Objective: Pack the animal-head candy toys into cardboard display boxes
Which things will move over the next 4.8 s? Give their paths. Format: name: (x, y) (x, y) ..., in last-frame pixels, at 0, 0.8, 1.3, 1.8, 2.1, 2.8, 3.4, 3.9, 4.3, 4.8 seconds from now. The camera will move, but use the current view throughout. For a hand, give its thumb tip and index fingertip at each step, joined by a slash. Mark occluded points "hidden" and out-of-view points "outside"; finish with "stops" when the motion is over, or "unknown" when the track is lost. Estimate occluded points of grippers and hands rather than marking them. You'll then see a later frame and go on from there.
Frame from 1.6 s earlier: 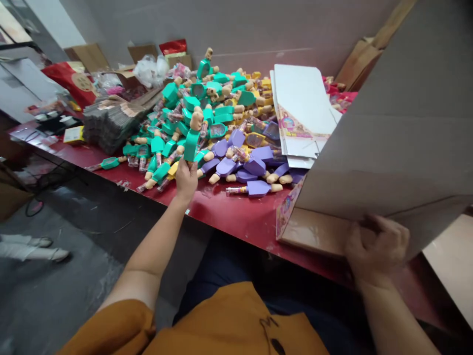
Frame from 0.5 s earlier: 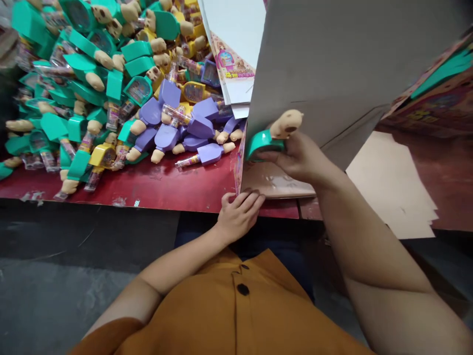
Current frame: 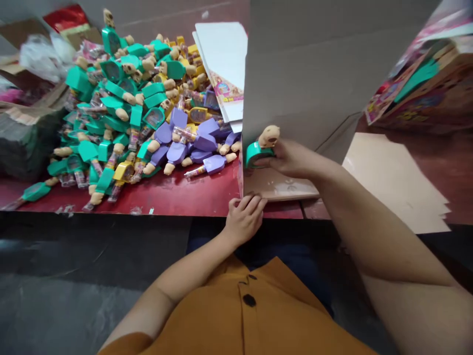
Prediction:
open cardboard display box: (307, 89) (312, 89) (299, 79) (299, 79) (299, 79) (274, 111) (302, 107) (306, 119) (286, 121) (286, 121)
green animal-head candy toy: (136, 115) (136, 115) (136, 115) (126, 114) (264, 204) (315, 157) (278, 170) (259, 172) stops
green animal-head candy toy: (144, 150) (144, 150) (144, 150) (144, 150) (144, 150) (144, 150) (144, 150) (144, 150) (144, 150) (127, 162)
left hand: (260, 210)/(265, 199) (259, 210)/(264, 199) (163, 157)/(163, 148) (135, 134)/(141, 140) (245, 224)/(245, 220) (263, 194)/(264, 179) (253, 212)/(261, 203) (254, 215)/(262, 205) (176, 187)/(177, 176) (143, 178)/(145, 179)
right hand: (251, 162)/(251, 157) (257, 147)/(248, 130) unknown

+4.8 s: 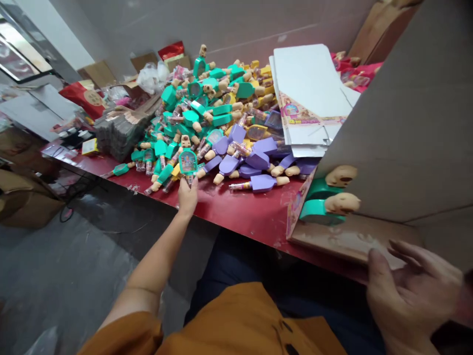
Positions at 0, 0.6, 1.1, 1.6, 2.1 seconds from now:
open cardboard display box: (406, 158) (436, 148) (422, 161) outside hidden
green animal-head candy toy: (188, 163) (396, 242) (340, 239) (320, 218) (330, 218)
left hand: (196, 179)/(196, 180) (295, 236)/(289, 232) (294, 237)/(291, 230) (293, 239)/(289, 233) (248, 134)/(255, 129)
right hand: (362, 244)/(377, 248) (383, 252)/(397, 238) (331, 240)/(328, 235) (338, 228)/(367, 213) (417, 257)/(421, 245)

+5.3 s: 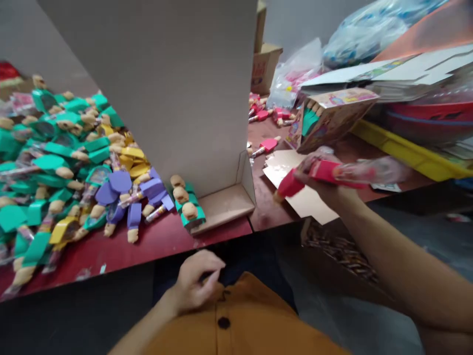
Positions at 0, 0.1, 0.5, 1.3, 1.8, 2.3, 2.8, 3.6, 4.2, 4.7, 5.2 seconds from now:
red animal-head candy toy: hidden (303, 211) (235, 242) (248, 183) (209, 186) stops
red animal-head candy toy: hidden (271, 243) (215, 296) (217, 270) (213, 251) (209, 270) (255, 199) (212, 196) stops
red animal-head candy toy: (269, 145) (269, 145) (269, 145) (269, 145) (269, 145) (269, 145) (269, 145) (269, 145) (256, 176) (241, 212) (246, 217)
left hand: (217, 270)/(224, 269) (246, 281)/(238, 242) (213, 286)/(210, 282) (217, 272)/(221, 265) (225, 250)/(223, 248) (174, 258)/(195, 260) (244, 270)/(241, 262) (222, 244)/(224, 238) (247, 263)/(256, 254) (239, 237)/(235, 240) (244, 246)/(243, 228)

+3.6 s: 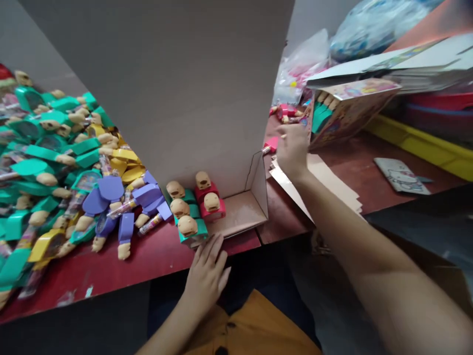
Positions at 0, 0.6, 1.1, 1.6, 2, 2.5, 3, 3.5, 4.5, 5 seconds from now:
open cardboard display box: (200, 113) (200, 113) (200, 113) (200, 113) (200, 113) (203, 161) (205, 158) (202, 136) stops
red animal-head candy toy: (271, 144) (260, 180) (246, 226) (252, 230) (258, 235) (237, 220) (218, 224) (215, 225) stops
yellow animal-head candy toy: hidden hidden hidden hidden hidden hidden hidden hidden (31, 191) (220, 290)
left hand: (225, 264)/(227, 256) (260, 299)/(268, 280) (246, 258)/(241, 261) (251, 266)/(249, 243) (229, 278)/(234, 266) (188, 240)/(186, 223) (188, 245)/(190, 228) (156, 215)/(162, 206) (32, 196)/(9, 189) (216, 302)/(223, 270)

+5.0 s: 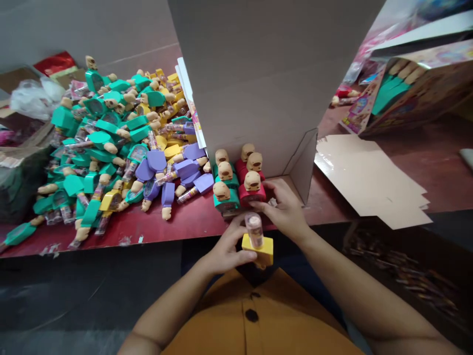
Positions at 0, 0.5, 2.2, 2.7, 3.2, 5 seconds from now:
open cardboard display box: (262, 94) (262, 94) (257, 111) (265, 113) (265, 97) (263, 101)
red animal-head candy toy: (252, 194) (366, 150) (313, 194) stops
yellow animal-head candy toy: (257, 249) (253, 227) (290, 169) (272, 160) (268, 173) (270, 167)
left hand: (256, 256)/(258, 236) (253, 237)/(249, 225) (265, 232)/(271, 222) (271, 239)/(268, 226) (269, 241)/(266, 226) (207, 262)/(206, 244)
right hand: (250, 199)/(256, 189) (363, 162)/(382, 140) (279, 175)/(285, 170) (266, 167)/(267, 160) (264, 176)/(267, 170) (275, 311)/(270, 244)

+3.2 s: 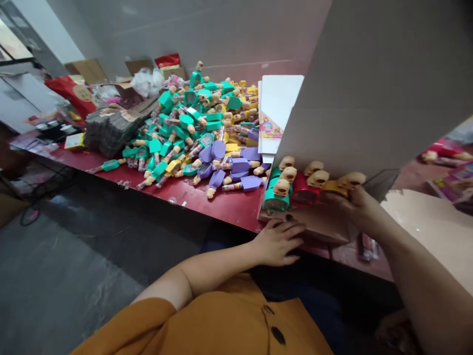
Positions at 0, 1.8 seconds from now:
left hand: (300, 256)/(301, 243) (244, 239)/(242, 227)
right hand: (323, 193)/(327, 190) (315, 287)/(322, 242)

